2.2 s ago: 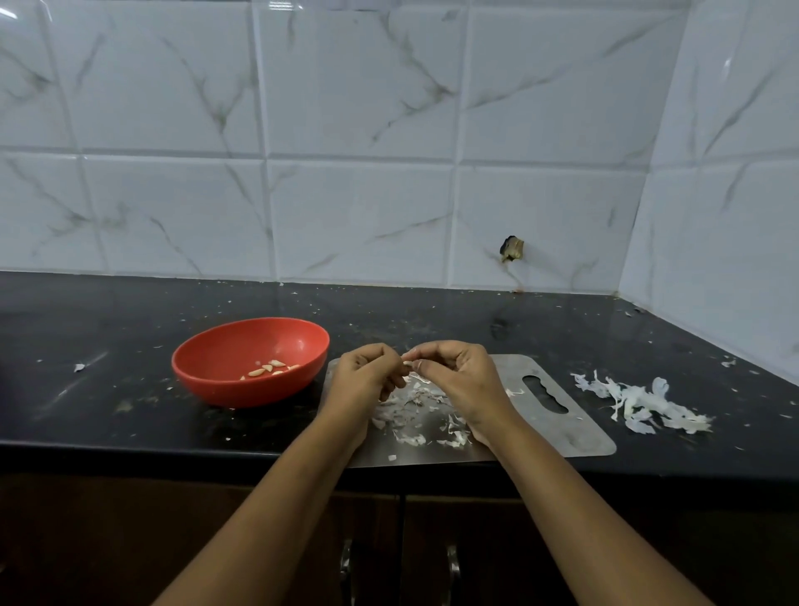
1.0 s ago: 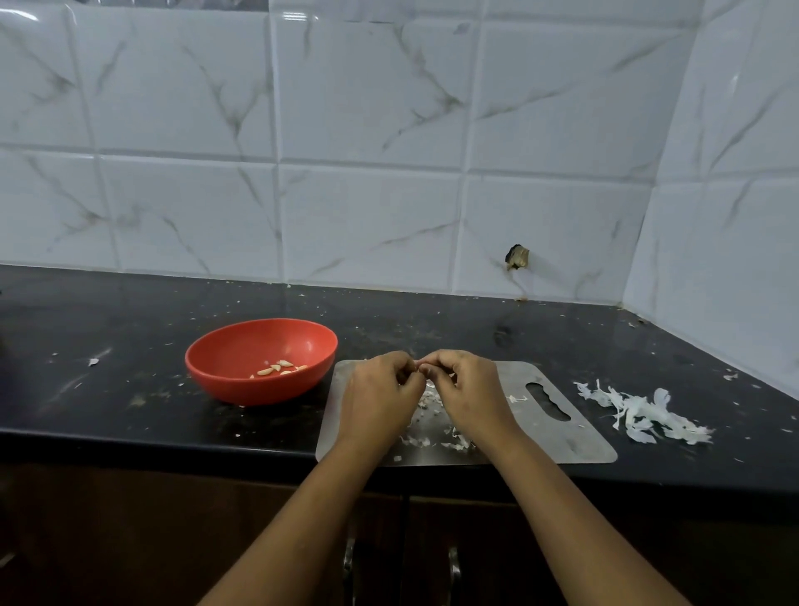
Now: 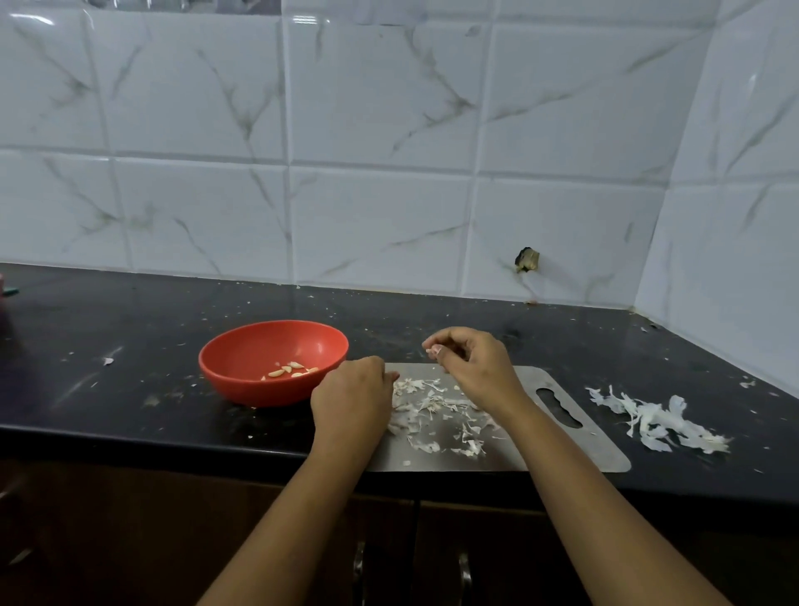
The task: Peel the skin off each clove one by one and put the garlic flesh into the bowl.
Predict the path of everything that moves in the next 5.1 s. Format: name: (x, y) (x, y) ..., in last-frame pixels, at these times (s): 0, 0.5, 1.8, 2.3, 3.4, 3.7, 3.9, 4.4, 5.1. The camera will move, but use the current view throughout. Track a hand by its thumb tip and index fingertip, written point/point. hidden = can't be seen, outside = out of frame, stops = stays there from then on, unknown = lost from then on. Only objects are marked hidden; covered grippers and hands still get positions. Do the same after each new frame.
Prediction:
small garlic clove: (433, 351) (330, 339) hidden hidden hidden hidden hidden hidden hidden
pile of small garlic skin flakes: (436, 416) (436, 416) (436, 416) (455, 417) (451, 416) (445, 423) (448, 415) (448, 419) (459, 407)
left hand: (394, 360)/(377, 374) (365, 368)/(363, 370) (412, 380)/(391, 359) (441, 316)/(451, 345) (428, 387)/(426, 391) (410, 389)/(417, 386) (411, 378)/(413, 384) (432, 389)/(416, 397) (454, 410)/(433, 376)
right hand: (434, 346)/(424, 347) (336, 335)/(319, 337) (500, 370)/(493, 374) (479, 325)/(456, 347) (478, 386)/(461, 388) (448, 399)/(430, 399) (466, 380)/(441, 376) (477, 390)/(451, 396) (485, 373)/(470, 380)

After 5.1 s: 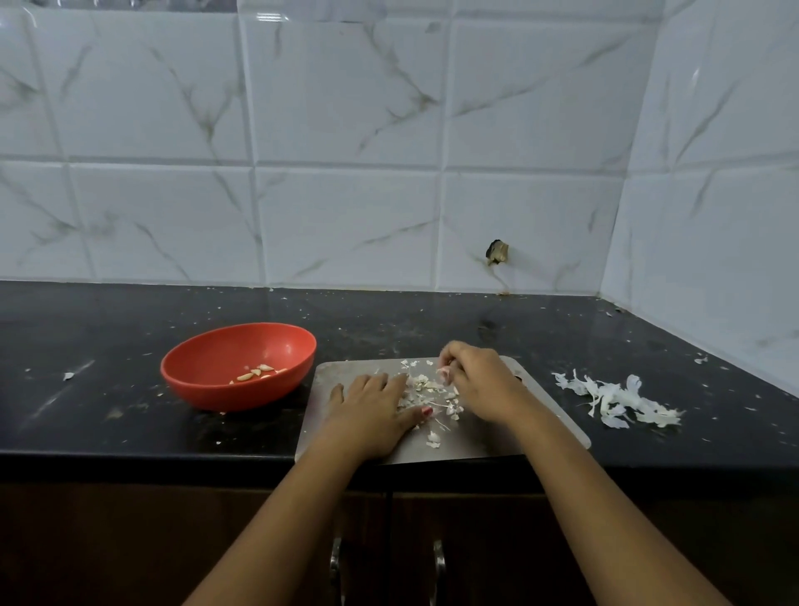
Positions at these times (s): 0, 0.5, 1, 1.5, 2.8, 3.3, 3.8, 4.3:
small garlic clove: hidden hidden hidden hidden (408, 365) (412, 364) (411, 357) (392, 344)
pile of small garlic skin flakes: (429, 400) (412, 397) (388, 405) (406, 397) stops
left hand: (425, 403)/(405, 370) (363, 372)/(388, 362) (340, 384)/(363, 366) (365, 380)/(380, 371) (408, 359)/(402, 361) (405, 364)/(410, 357) (404, 360)/(411, 355) (392, 348)/(395, 341)
right hand: (454, 365)/(440, 372) (426, 371)/(423, 376) (395, 383)/(376, 384) (408, 372)/(393, 374) (410, 370)/(417, 346) (417, 372)/(423, 349) (415, 363)/(442, 341) (402, 370)/(428, 347)

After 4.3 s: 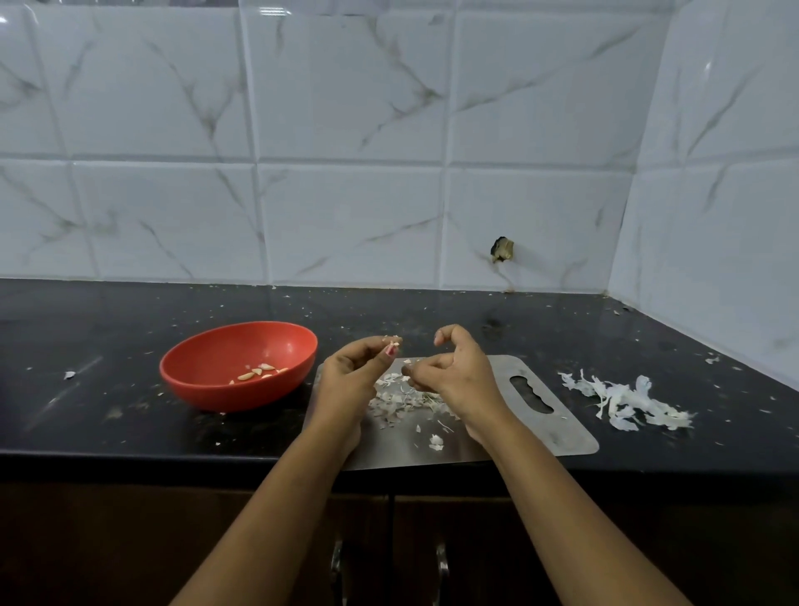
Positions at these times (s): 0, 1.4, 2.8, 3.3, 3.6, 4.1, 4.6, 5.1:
small garlic clove: (395, 344) (402, 353) (403, 367) (405, 367) (406, 368) (410, 371) hidden hidden
pile of small garlic skin flakes: (406, 399) (406, 399) (406, 399) (406, 399) (406, 399) (406, 399) (406, 399) (422, 400)
left hand: (395, 348)/(397, 341) (402, 357)/(408, 352) (396, 364)/(405, 381) (398, 365)/(408, 386) (398, 364)/(403, 386) (399, 365)/(404, 376) (382, 381)/(397, 354) (399, 332)/(388, 335)
right hand: (404, 370)/(432, 347) (402, 362)/(393, 369) (413, 370)/(411, 382) (415, 371)/(400, 362) (414, 367)/(405, 370) (415, 360)/(426, 382) (466, 366)/(453, 352) (432, 332)/(430, 338)

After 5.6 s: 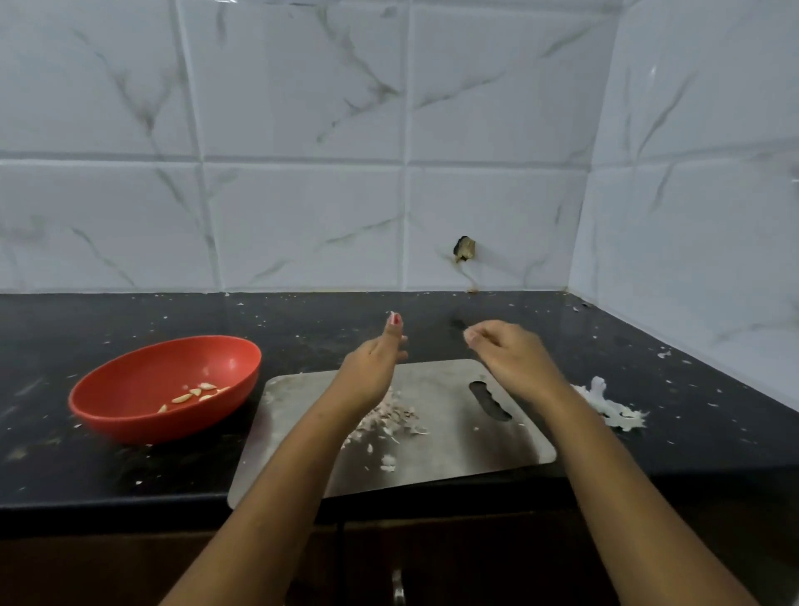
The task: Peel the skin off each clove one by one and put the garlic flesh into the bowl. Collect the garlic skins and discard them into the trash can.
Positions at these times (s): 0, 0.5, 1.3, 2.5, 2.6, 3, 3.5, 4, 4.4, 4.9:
pile of small garlic skin flakes: (387, 419) (387, 419) (387, 419) (331, 432) (320, 435) (324, 416) (310, 412) (308, 399) (306, 389) (200, 418)
pile of large white garlic skins: (608, 407) (529, 380) (406, 402) (343, 412) (328, 416) (329, 407) (313, 407) (311, 393) (309, 381) (234, 396)
left hand: (394, 311)/(411, 334) (515, 357)/(514, 386) (340, 378)/(356, 371) (277, 322)/(319, 350) (288, 331)/(322, 353) (316, 331)/(328, 370) (303, 333)/(329, 373) (300, 351)/(326, 396) (290, 350)/(320, 386) (153, 377)/(225, 368)
right hand: (469, 328)/(462, 333) (510, 381)/(523, 367) (409, 337)/(406, 354) (317, 428)/(343, 359) (304, 456)/(325, 370) (314, 426)/(314, 395) (317, 406)/(308, 390) (335, 406)/(333, 406) (310, 383)/(323, 409) (207, 390)/(189, 415)

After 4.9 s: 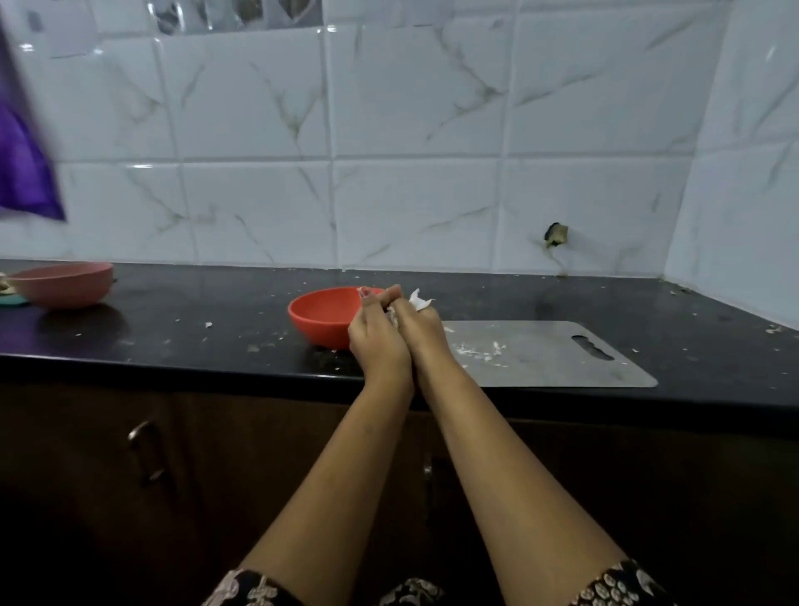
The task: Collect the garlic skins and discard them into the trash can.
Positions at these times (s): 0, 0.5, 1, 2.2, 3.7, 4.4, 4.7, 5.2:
pile of small garlic skin flakes: (399, 312) (61, 566) outside outside hidden hidden hidden hidden
pile of large white garlic skins: (416, 304) (80, 544) outside outside hidden hidden hidden hidden
tiny garlic skin scraps: (481, 354) (481, 354) (481, 354) (481, 354) (481, 354) (481, 354) (450, 338) (459, 358)
left hand: (365, 288)/(402, 290) (4, 566)/(65, 541) outside outside (88, 540)/(135, 499) (447, 302)/(440, 312) (447, 268)/(441, 314) (415, 272)/(428, 285)
right hand: (389, 305)/(383, 317) (51, 564)/(37, 588) outside outside (196, 467)/(161, 492) (489, 330)/(510, 323) (443, 317)/(451, 312) (442, 312)/(424, 336)

